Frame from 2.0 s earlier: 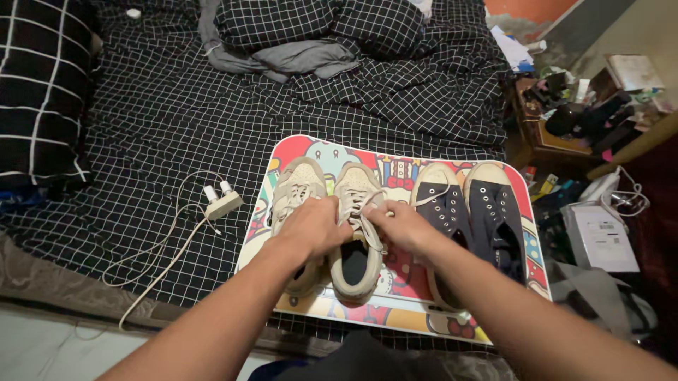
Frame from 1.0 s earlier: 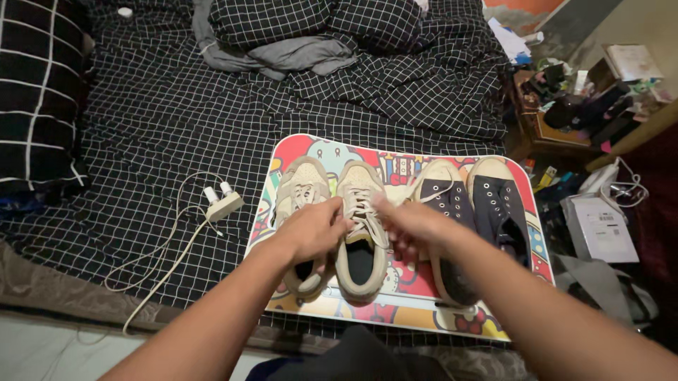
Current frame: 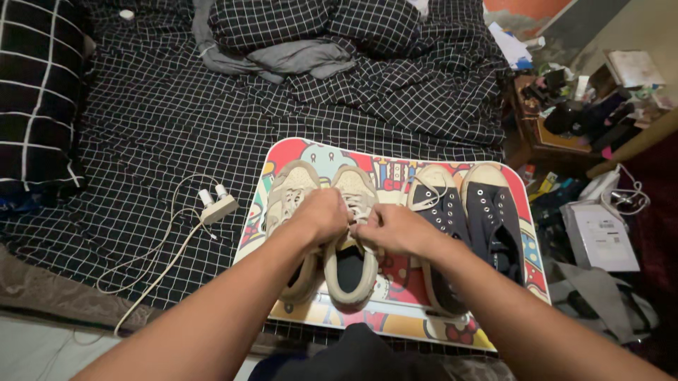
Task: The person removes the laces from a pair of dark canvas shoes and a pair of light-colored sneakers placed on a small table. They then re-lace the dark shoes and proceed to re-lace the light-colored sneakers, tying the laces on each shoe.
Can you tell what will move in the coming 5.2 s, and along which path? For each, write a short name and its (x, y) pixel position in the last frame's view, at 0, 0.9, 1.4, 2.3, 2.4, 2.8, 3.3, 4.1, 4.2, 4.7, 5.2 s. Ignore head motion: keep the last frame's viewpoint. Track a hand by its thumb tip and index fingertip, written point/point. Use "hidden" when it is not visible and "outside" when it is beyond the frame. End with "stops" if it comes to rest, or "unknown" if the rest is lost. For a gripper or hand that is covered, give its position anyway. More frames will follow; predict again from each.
off-white shoelace: (356, 212) (354, 205) (346, 207) (343, 205) (344, 205) (344, 205) (340, 205) (352, 202) (352, 202) (340, 215) (354, 212)
left hand: (346, 218)/(337, 223) (334, 217)/(334, 205) (319, 194)/(321, 181) (315, 175)/(311, 173) (312, 170)/(308, 170) (318, 202)/(319, 176) (287, 184)/(285, 169) (334, 207)/(334, 195) (326, 206)/(322, 206) (318, 176)/(322, 194) (335, 217)/(330, 208)
right hand: (355, 230)/(374, 236) (362, 228)/(375, 245) (362, 229)/(382, 240) (358, 229)/(380, 245) (359, 230)/(380, 244) (362, 224)/(377, 240) (365, 222)/(377, 236) (363, 220)/(370, 241) (363, 220)/(370, 241) (357, 220)/(375, 217) (366, 200)/(373, 210)

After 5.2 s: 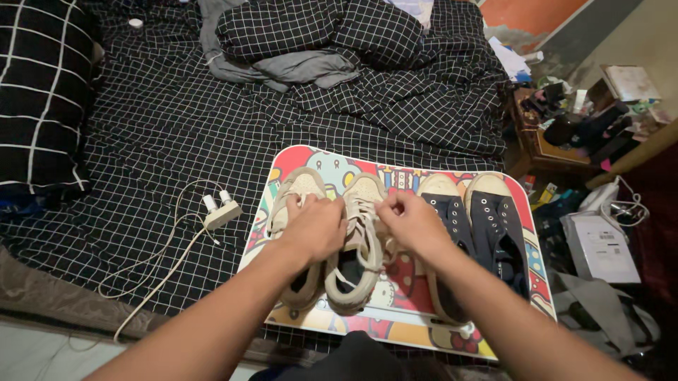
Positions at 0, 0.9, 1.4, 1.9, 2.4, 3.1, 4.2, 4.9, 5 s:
off-white shoelace: (363, 220) (364, 225) (365, 221) (368, 219) (370, 218) (366, 220) (367, 218) (369, 215) (374, 208)
left hand: (344, 224)/(339, 216) (351, 239)/(335, 235) (355, 240)/(338, 236) (354, 240)/(338, 237) (353, 235)/(339, 233) (353, 237)/(338, 233) (351, 239)/(343, 226) (349, 225)/(336, 232) (350, 222)/(342, 228)
right hand: (375, 208)/(382, 218) (369, 209)/(379, 208) (373, 208)/(389, 216) (383, 198)/(399, 215) (378, 195)/(394, 211) (375, 216)/(383, 230) (374, 220)/(385, 240) (385, 206)/(387, 216) (410, 196)/(409, 203)

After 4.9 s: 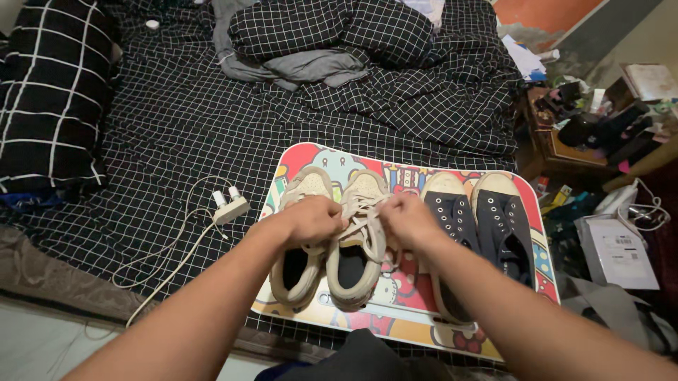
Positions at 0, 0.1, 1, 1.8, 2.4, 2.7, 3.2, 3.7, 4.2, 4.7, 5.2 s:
off-white shoelace: (367, 214) (372, 207) (374, 208) (368, 207) (366, 196) (359, 195) (366, 204) (359, 201) (347, 199) (352, 201) (354, 202)
left hand: (344, 223)/(332, 230) (346, 221)/(339, 227) (351, 223)/(341, 229) (355, 206)/(343, 204) (355, 197)/(352, 195) (346, 204)/(345, 181) (355, 198)/(340, 203) (346, 190)/(333, 192) (318, 186)/(311, 168) (319, 197)/(320, 187) (329, 204)/(331, 201)
right hand: (382, 205)/(384, 215) (407, 195)/(406, 202) (411, 185)/(409, 208) (366, 220)/(382, 211) (367, 219)/(382, 217) (366, 218)/(384, 215) (368, 222)/(386, 218) (362, 224)/(376, 218) (366, 226)/(380, 222) stops

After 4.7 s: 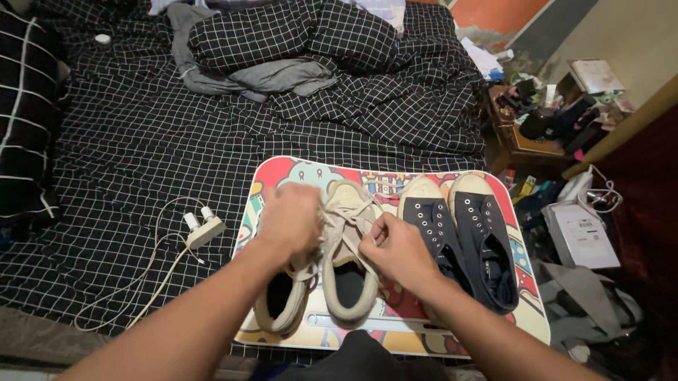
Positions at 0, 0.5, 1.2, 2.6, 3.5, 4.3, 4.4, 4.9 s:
off-white shoelace: (343, 216) (345, 217) (344, 217) (343, 216) (355, 221) stops
left hand: (309, 215)/(309, 204) (321, 222)/(322, 218) (312, 210)/(312, 212) (313, 210)/(308, 210) (343, 250)/(320, 247) (341, 262)/(321, 256) stops
right hand: (363, 242)/(376, 238) (362, 243)/(375, 241) (362, 243)/(375, 244) (367, 224)/(372, 236) (359, 211)/(362, 223) (366, 220)/(368, 221) (363, 220)/(365, 223) (364, 223)/(367, 215)

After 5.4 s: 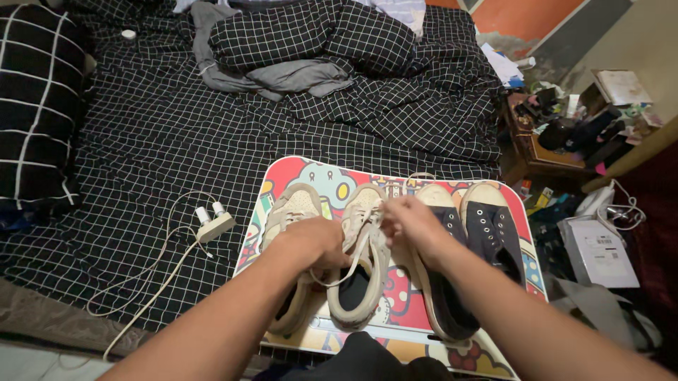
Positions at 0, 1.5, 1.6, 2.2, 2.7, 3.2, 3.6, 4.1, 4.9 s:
off-white shoelace: (370, 222) (383, 218) (378, 216) (382, 218) (391, 212) (377, 219) (383, 213) (392, 218) (388, 218)
right hand: (383, 206)/(384, 215) (428, 183)/(424, 193) (404, 191)/(405, 217) (417, 192)/(415, 209) (432, 182)/(426, 197) (389, 207)/(392, 216) (403, 205)/(404, 213) (408, 213)/(414, 220) (423, 185)/(424, 198)

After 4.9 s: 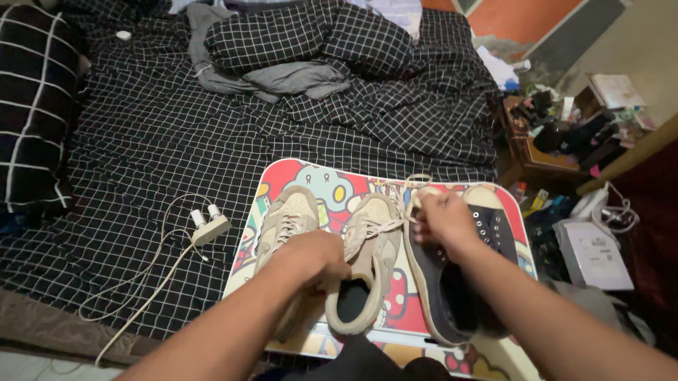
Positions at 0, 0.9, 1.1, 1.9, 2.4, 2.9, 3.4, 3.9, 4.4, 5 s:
light beige sneaker: (364, 262) (364, 263) (363, 263) (365, 275) (361, 272) (361, 272) (361, 275) stops
off-white shoelace: (388, 224) (387, 224) (388, 224) (384, 224) (378, 229) (360, 228) (357, 233) (351, 237) (371, 238) (371, 238)
left hand: (345, 277)/(328, 277) (362, 226)/(360, 227) (364, 222)/(360, 223) (352, 225)/(357, 204) (343, 217)/(343, 209) (324, 207)/(321, 204) (327, 197)/(318, 203) (318, 206)/(313, 175) (336, 244)/(338, 242) (344, 246)/(345, 233)
right hand: (422, 191)/(424, 204) (379, 247)/(394, 253) (377, 248)/(394, 253) (375, 260)/(391, 269) (376, 254)/(393, 259) (377, 257)/(390, 276) (375, 258)/(392, 273) (376, 260)/(394, 271) (374, 257)/(397, 270) (374, 261)/(392, 279)

